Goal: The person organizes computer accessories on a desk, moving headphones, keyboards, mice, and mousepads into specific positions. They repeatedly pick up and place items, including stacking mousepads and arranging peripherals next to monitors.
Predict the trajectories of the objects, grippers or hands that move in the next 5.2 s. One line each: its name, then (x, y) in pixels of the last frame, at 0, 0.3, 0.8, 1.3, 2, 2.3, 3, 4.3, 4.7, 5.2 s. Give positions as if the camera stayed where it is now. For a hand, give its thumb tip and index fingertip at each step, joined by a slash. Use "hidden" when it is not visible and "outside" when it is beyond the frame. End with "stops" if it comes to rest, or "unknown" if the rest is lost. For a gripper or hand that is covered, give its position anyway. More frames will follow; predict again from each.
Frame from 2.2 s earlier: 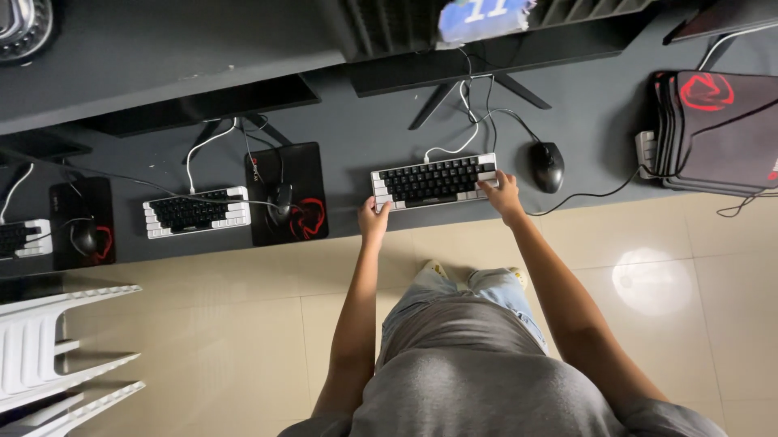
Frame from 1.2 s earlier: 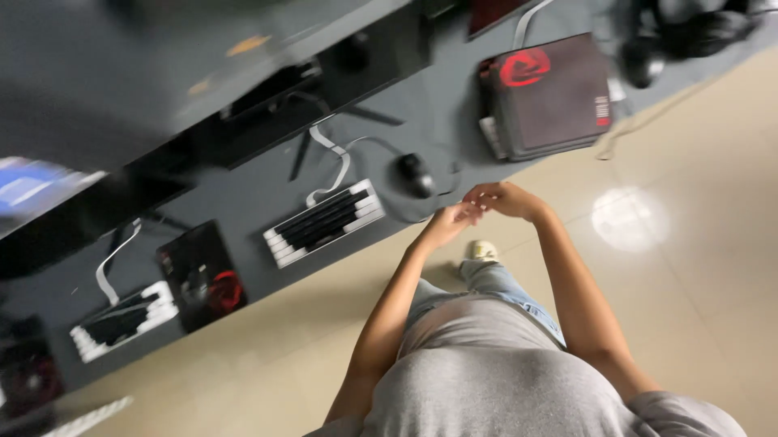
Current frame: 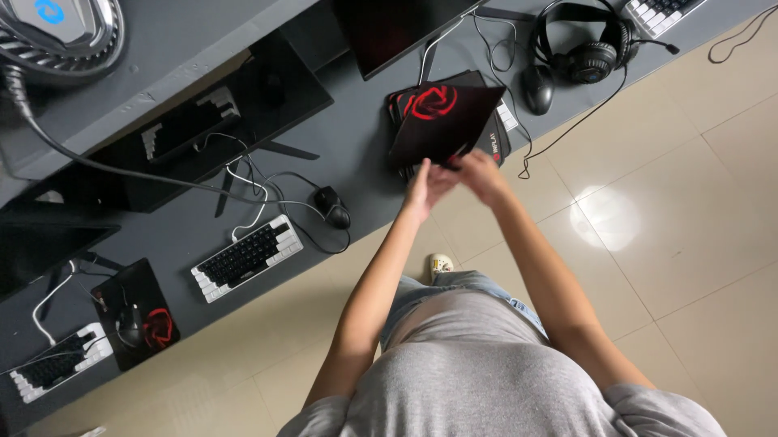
black mousepad with red logo: (444, 124) (408, 166) (363, 209) (318, 198) (302, 193) (348, 192) stops
black wired mouse: (332, 208) (332, 208) (332, 208) (271, 213) (308, 223) (302, 229) (357, 213) (364, 207) stops
left hand: (430, 164)/(445, 172) (385, 186)/(375, 173) (339, 200)/(338, 184) (323, 216)/(291, 195) (337, 226)/(311, 213) (330, 226)/(303, 221) (378, 219)/(354, 203) (364, 229)/(350, 215) (397, 242)/(397, 224) (349, 256)/(346, 252)
right hand: (460, 157)/(458, 157) (432, 183)/(439, 199) (396, 168)/(388, 153) (347, 176)/(352, 168) (325, 179)/(322, 166) (391, 192)/(392, 168) (404, 202)/(393, 182) (400, 204)/(397, 180) (400, 206)/(399, 180) (403, 205)/(401, 185)

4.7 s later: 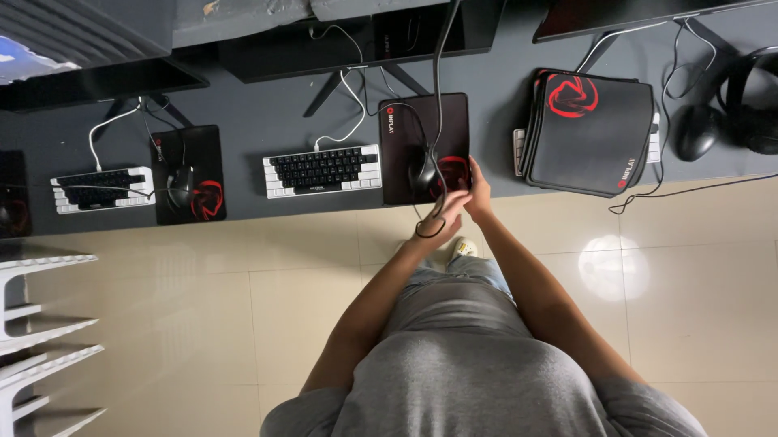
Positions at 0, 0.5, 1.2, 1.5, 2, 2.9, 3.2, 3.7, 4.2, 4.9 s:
black and white keyboard: (322, 171) (322, 171) (322, 171) (322, 171) (322, 171) (322, 171) (322, 171) (322, 171) (313, 192) (305, 196)
left hand: (458, 214)/(466, 196) (399, 212)/(398, 207) (398, 205)/(397, 206) (395, 203)/(394, 203) (392, 203)/(391, 203) (396, 205)/(395, 205) (395, 206)/(394, 206) (387, 207)/(386, 208) (315, 217)/(283, 210) (307, 213)/(268, 211)
right hand: (461, 180)/(470, 154) (464, 180)/(471, 160) (469, 181)/(469, 156) (462, 184)/(459, 169) (442, 195)/(445, 190) (411, 183)/(414, 148) (416, 182)/(413, 144) (433, 214)/(432, 219) (380, 198)/(385, 175) (372, 203)/(379, 175)

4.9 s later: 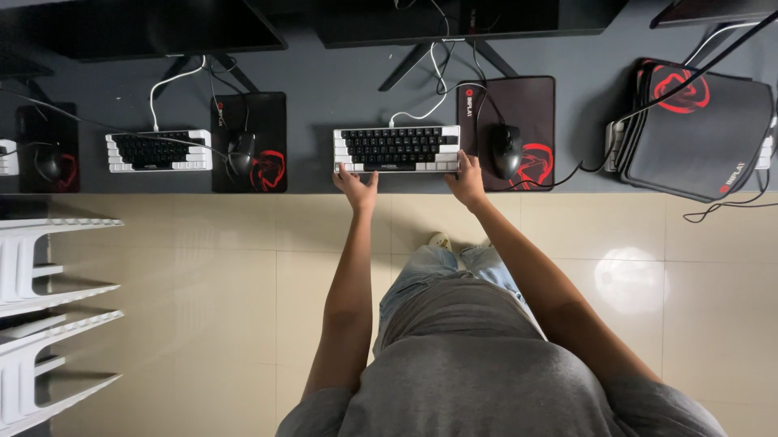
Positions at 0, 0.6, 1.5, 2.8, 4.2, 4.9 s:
black and white keyboard: (396, 149) (417, 114) stops
stack of black mousepads: (695, 131) (695, 131) (647, 97) (630, 72) (605, 89) (544, 105)
left hand: (376, 171)/(338, 159) (444, 193)/(439, 175) (572, 120)/(567, 86) (582, 55)/(566, 39) (559, 67)/(547, 41) (491, 119)/(477, 102)
right hand: (447, 176)/(461, 149) (467, 189)/(479, 168) (657, 144)/(684, 133) (640, 109)/(657, 109) (638, 126)/(651, 129) (570, 151)/(588, 140)

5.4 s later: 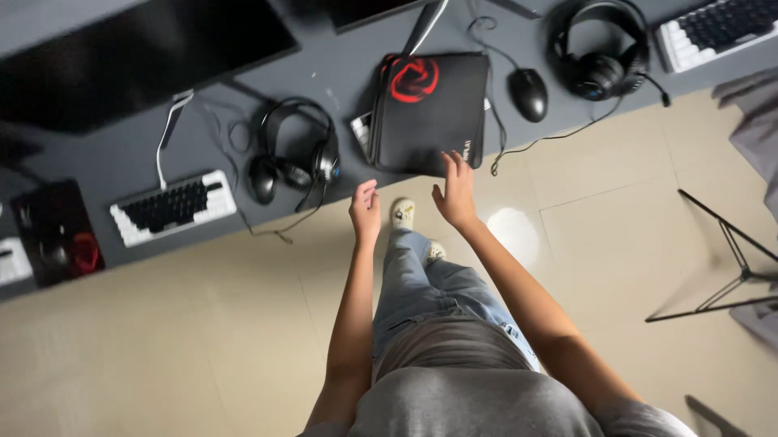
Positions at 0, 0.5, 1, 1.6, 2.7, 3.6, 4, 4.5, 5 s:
black headset with microphone: (298, 144) (294, 94) (280, 70) (310, 94) outside outside outside outside hidden
black and white keyboard: (173, 208) (173, 208) (173, 208) (173, 208) (173, 208) (173, 208) (173, 208) (173, 208) (312, 135)
left hand: (376, 191)/(371, 180) (307, 141)/(271, 121) (295, 106)/(259, 80) (315, 124)/(291, 109) outside unknown
right hand: (440, 188)/(447, 152) (327, 149)/(330, 101) (289, 100)/(305, 66) (318, 128)/(340, 95) outside unknown

